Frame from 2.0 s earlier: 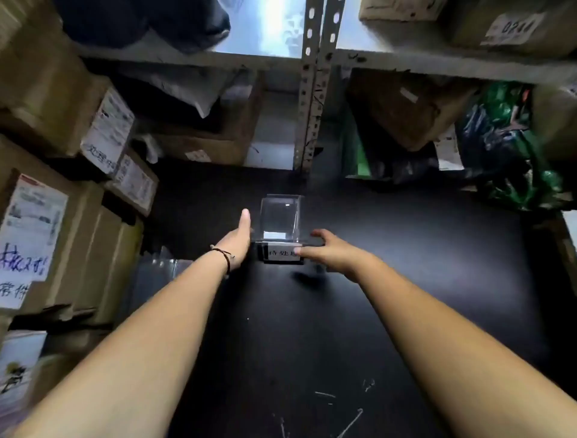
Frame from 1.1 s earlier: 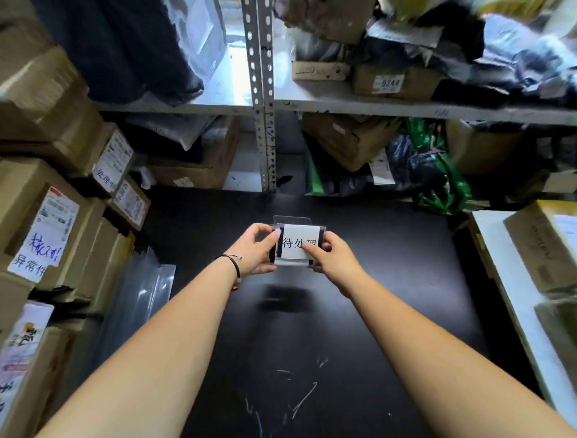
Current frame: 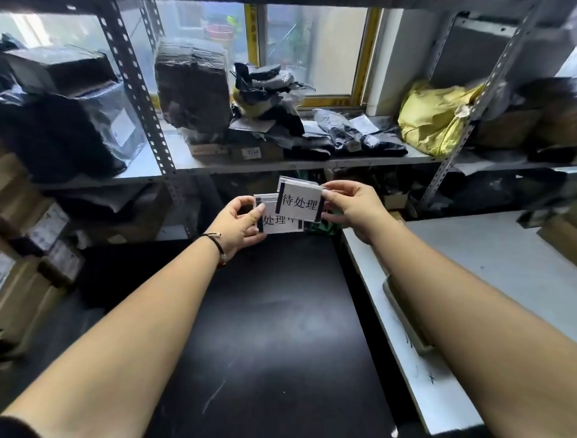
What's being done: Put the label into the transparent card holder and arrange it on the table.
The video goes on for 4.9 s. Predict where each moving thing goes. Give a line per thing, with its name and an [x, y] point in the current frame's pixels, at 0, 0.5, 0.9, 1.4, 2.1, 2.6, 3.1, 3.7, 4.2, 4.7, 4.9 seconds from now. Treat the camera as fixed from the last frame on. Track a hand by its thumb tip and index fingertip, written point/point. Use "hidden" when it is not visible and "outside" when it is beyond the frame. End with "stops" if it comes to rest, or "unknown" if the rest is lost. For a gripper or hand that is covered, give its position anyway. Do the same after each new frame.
clear card holder labeled 待处理: [299, 200] [287, 239] [216, 250] [152, 266] [138, 268] hidden hidden hidden [133, 267] stops
clear card holder labeled 处理中: [278, 217] [237, 242] [170, 264] [110, 278] [98, 281] [123, 262] [163, 213] [175, 225] [170, 240] [180, 271] [183, 267]
clear card holder labeled 异常件: hidden hidden hidden hidden hidden hidden hidden hidden [109, 242] [114, 271] [124, 267]
left hand: [262, 206]/[258, 204] [223, 237]/[220, 234] [154, 259]/[152, 256] [88, 275]/[88, 273] [74, 279]/[75, 278] [104, 258]/[102, 256] [141, 209]/[147, 211] [141, 221]/[146, 223] [86, 242]/[93, 241] [96, 270]/[100, 269] [107, 265]/[111, 265]
right hand: [322, 195]/[320, 192] [303, 234]/[301, 231] [229, 241]/[226, 240] [163, 258]/[160, 256] [143, 259]/[152, 259] [138, 238]/[139, 249] [176, 208]/[185, 199] [193, 218]/[198, 213] [183, 234]/[187, 230] [192, 269]/[194, 265] [193, 263]/[196, 260]

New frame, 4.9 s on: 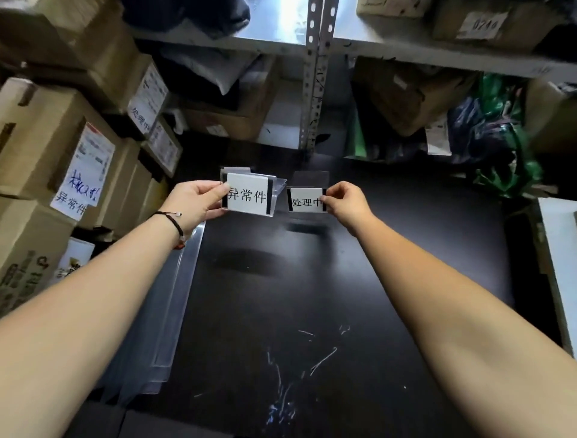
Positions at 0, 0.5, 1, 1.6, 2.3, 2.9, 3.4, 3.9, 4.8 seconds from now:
clear card holder labeled 处理中: [307, 200] [320, 190] stops
clear card holder labeled 异常件: [248, 194] [267, 189] [271, 191] [334, 223] [495, 340] [527, 272] [482, 230] [472, 219] [477, 219]
clear card holder labeled 已完成: hidden hidden hidden hidden [434, 324] [469, 236] [448, 212] [438, 206] [428, 240]
left hand: [227, 186]/[232, 187] [250, 179]/[254, 179] [254, 183]/[258, 184] [306, 209]/[302, 216] [419, 296]/[415, 306] [448, 221]/[453, 228] [434, 203]/[436, 207] [424, 197]/[429, 202] [399, 220]/[399, 219]
right hand: [321, 198]/[327, 197] [334, 194]/[341, 190] [347, 206]/[346, 204] [365, 223]/[376, 215] [532, 336]/[566, 344] [551, 272]/[562, 269] [499, 230]/[502, 224] [492, 221]/[492, 216] [483, 233]/[474, 234]

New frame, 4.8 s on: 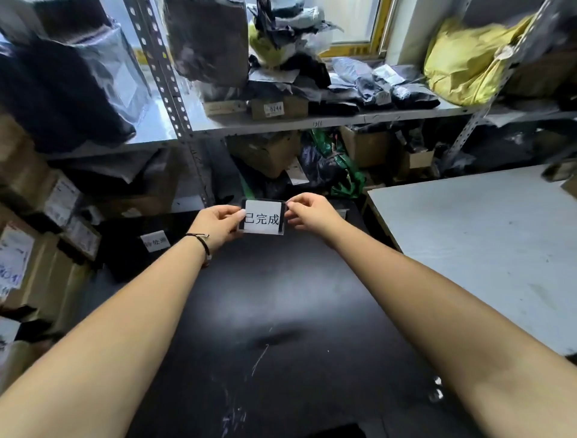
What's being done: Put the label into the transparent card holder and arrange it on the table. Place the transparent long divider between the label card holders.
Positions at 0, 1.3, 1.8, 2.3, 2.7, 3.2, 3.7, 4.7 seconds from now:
clear card holder labeled 已完成: [262, 218] [280, 217] [284, 222] stops
left hand: [243, 213]/[245, 212] [249, 208]/[249, 210] [251, 218]/[253, 217] [258, 222]/[260, 223] [257, 209]/[260, 208] [239, 194]/[239, 185] [167, 266]/[167, 251] [79, 369]/[52, 339]
right hand: [290, 205]/[286, 207] [293, 208]/[293, 206] [298, 215]/[296, 214] [293, 216]/[292, 214] [291, 198]/[294, 194] [259, 180]/[262, 167] [160, 262]/[166, 238] [67, 348]/[92, 332]

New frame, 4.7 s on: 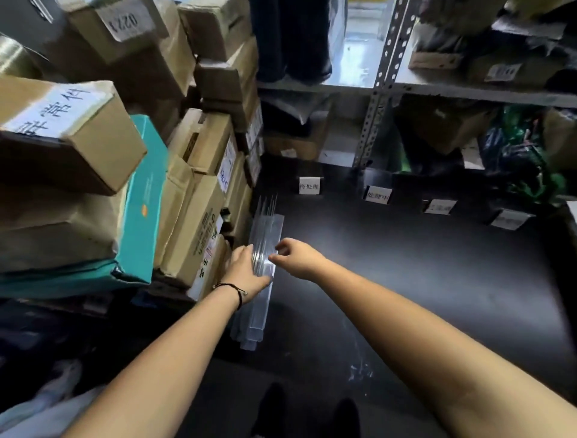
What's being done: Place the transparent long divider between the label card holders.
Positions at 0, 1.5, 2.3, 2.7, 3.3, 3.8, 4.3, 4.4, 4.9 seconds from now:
long transparent divider: [268, 271] [263, 273] [285, 271] [355, 260] [501, 274] [514, 257] [485, 230] stops
long transparent divider: [263, 278] [257, 279] [279, 280] [351, 275] [497, 295] [509, 278] [492, 286] stops
left hand: [270, 276]/[249, 243] [257, 296]/[255, 257] [279, 284]/[275, 262] [368, 304]/[366, 273] [530, 313]/[544, 292] [552, 288]/[537, 260] [518, 295]/[499, 254] [521, 296]/[503, 254] [514, 305]/[500, 259]
right hand: [266, 256]/[275, 249] [257, 257]/[265, 265] [290, 272]/[289, 274] [360, 266]/[361, 267] [519, 275]/[507, 263] [530, 258]/[532, 263] [507, 226]/[486, 229] [502, 223]/[483, 222] [494, 218]/[488, 215]

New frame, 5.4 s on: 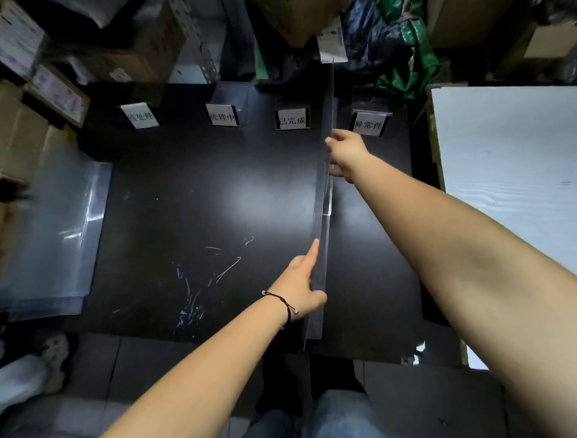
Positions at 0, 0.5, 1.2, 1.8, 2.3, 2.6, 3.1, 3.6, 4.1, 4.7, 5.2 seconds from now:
long transparent divider: [318, 262] [315, 278] [306, 272] stops
long transparent divider: [72, 226] [72, 226] [72, 226] [72, 226] [80, 227] [84, 226] [98, 232] [123, 244] [187, 224] [247, 152] [263, 135]
long transparent divider: hidden hidden hidden hidden [53, 233] [60, 232] [77, 241] [101, 261] [171, 239] [213, 222] [242, 227]
left hand: [322, 292]/[316, 237] [315, 301]/[306, 247] [248, 275]/[248, 246] [48, 258]/[64, 246] [10, 247]/[25, 229] [6, 243]/[20, 224] [21, 248]/[33, 235] [68, 277]/[85, 233] [152, 251]/[166, 215] [225, 192]/[217, 177] [225, 219]/[241, 184]
right hand: [328, 140]/[332, 132] [322, 146]/[324, 134] [260, 157]/[266, 144] [72, 236]/[82, 236] [36, 226]/[57, 236] [29, 223]/[53, 237] [60, 236]/[60, 239] [81, 244]/[83, 254] [164, 218]/[161, 225] [241, 144]/[235, 148] [247, 122]/[251, 131]

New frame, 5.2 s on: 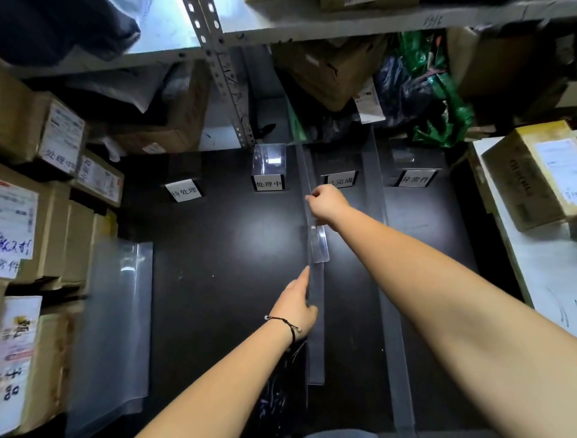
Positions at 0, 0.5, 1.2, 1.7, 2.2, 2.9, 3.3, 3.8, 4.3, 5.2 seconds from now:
long transparent divider: [313, 199] [302, 206] [306, 203] stops
long transparent divider: [315, 303] [303, 323] stops
long transparent divider: [122, 321] [122, 321] [122, 321] [122, 321] [117, 330] [147, 325] [174, 312] [202, 236] [207, 200] [205, 226]
long transparent divider: hidden hidden hidden hidden [91, 353] [131, 343] [161, 331] [192, 291] [201, 274] [187, 359]
left hand: [312, 308]/[315, 264] [296, 331]/[291, 285] [269, 323]/[269, 301] [100, 347]/[110, 338] [77, 368]/[81, 336] [101, 365]/[101, 337] [180, 344]/[178, 303] [214, 306]/[200, 259] [204, 297]/[197, 251] [175, 397]/[170, 337]
right hand: [309, 197]/[310, 204] [299, 202]/[297, 205] [282, 209]/[279, 205] [122, 309]/[123, 316] [84, 331]/[110, 334] [141, 332]/[150, 334] [174, 304]/[176, 312] [204, 240]/[205, 255] [209, 183]/[209, 189] [197, 287]/[207, 267]

